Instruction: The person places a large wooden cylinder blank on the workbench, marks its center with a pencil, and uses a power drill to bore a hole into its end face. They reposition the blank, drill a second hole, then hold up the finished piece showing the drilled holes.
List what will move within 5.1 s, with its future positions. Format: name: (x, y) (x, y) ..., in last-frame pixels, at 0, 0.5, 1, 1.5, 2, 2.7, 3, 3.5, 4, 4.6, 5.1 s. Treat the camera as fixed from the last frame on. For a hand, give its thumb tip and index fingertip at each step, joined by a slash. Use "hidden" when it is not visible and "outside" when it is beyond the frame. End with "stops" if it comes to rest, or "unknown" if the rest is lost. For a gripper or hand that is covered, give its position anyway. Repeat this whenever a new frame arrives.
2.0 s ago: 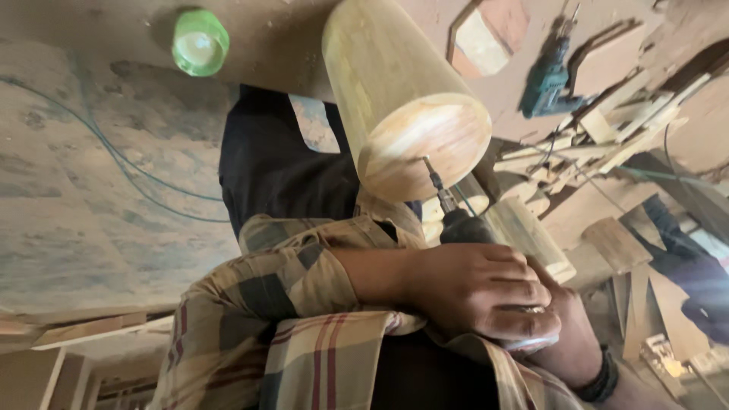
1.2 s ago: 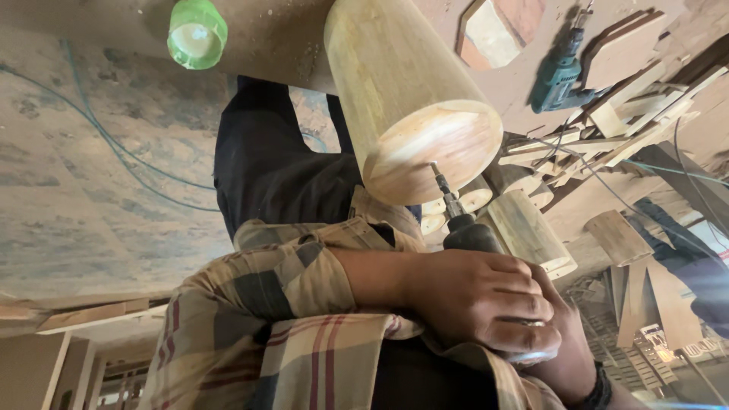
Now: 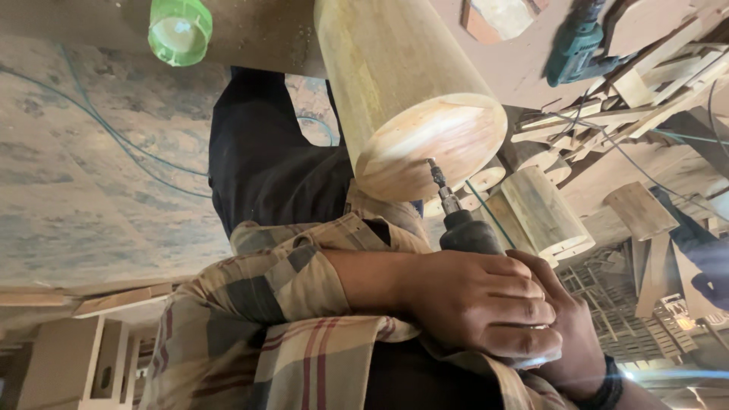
red and silver pneumatic driver: (478, 251) (479, 252) (480, 254) (484, 255) (491, 255) (498, 249) (519, 276) (506, 254) (502, 224) (514, 209) (510, 218)
left hand: (525, 344)/(555, 343) (525, 347)/(557, 346) (530, 352)/(559, 348) (531, 354)/(558, 349) (538, 352)/(563, 348) (540, 347)/(568, 342) (514, 357)/(564, 300) (495, 285)/(531, 221) (520, 266)/(544, 225) (537, 261)/(560, 224) (535, 265)/(558, 227)
right hand: (498, 318)/(506, 258) (498, 323)/(508, 264) (500, 325)/(510, 268) (508, 328)/(513, 276) (535, 304)/(528, 287) (542, 309)/(538, 300) (510, 305)/(511, 280) (461, 277)/(507, 264) (456, 226)/(469, 199) (468, 207)/(483, 186) (465, 216)/(483, 198)

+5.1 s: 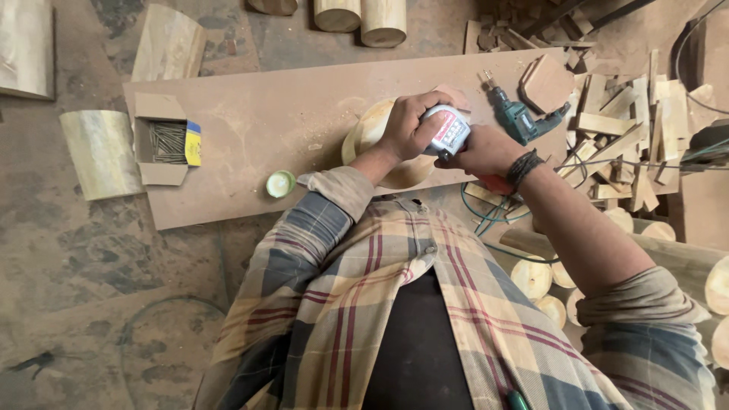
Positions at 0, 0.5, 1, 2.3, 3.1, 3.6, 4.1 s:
large wooden cylinder blank: (380, 141) (380, 141) (380, 141) (380, 141) (378, 156) stops
red and silver pneumatic driver: (448, 134) (445, 130) (459, 118) (499, 151) (483, 171) (479, 162) (481, 163)
striped octagonal wooden piece: (453, 96) (453, 96) (453, 96) (453, 96) (453, 96) (453, 96) (426, 116)
left hand: (445, 117)/(454, 105) (442, 115)/(453, 102) (445, 100)/(451, 85) (460, 95)/(465, 71) (370, 199)/(330, 137) (368, 180)/(331, 136) (368, 180)/(334, 141)
right hand: (440, 166)/(454, 161) (435, 155)/(466, 115) (452, 147)/(448, 141) (498, 184)/(498, 181) (487, 149)/(475, 151) (447, 167)/(453, 167) (411, 133)/(432, 113)

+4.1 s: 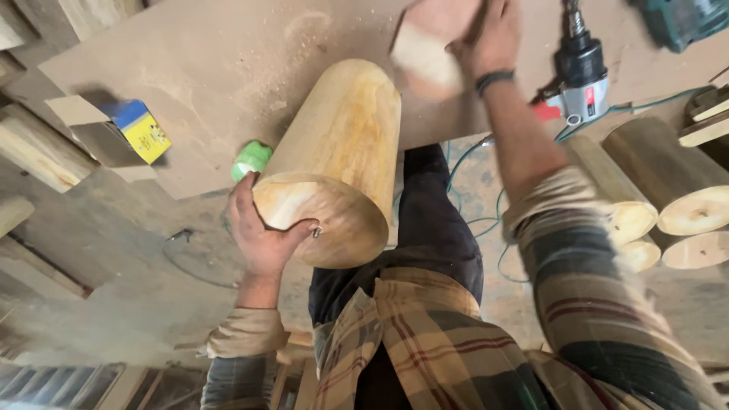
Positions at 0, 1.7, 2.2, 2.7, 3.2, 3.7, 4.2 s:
large wooden cylinder blank: (334, 165) hidden hidden (338, 167) (408, 216) (413, 221) (418, 319)
striped octagonal wooden piece: (439, 46) (470, 256) (459, 255) (484, 192) (501, 79) stops
right hand: (434, 40)/outside (495, 263)/(514, 249) (482, 261)/(505, 250) (482, 178)/(544, 137) (499, 86)/(481, 63) (469, 178)/(446, 135) (560, 331)/(506, 235)

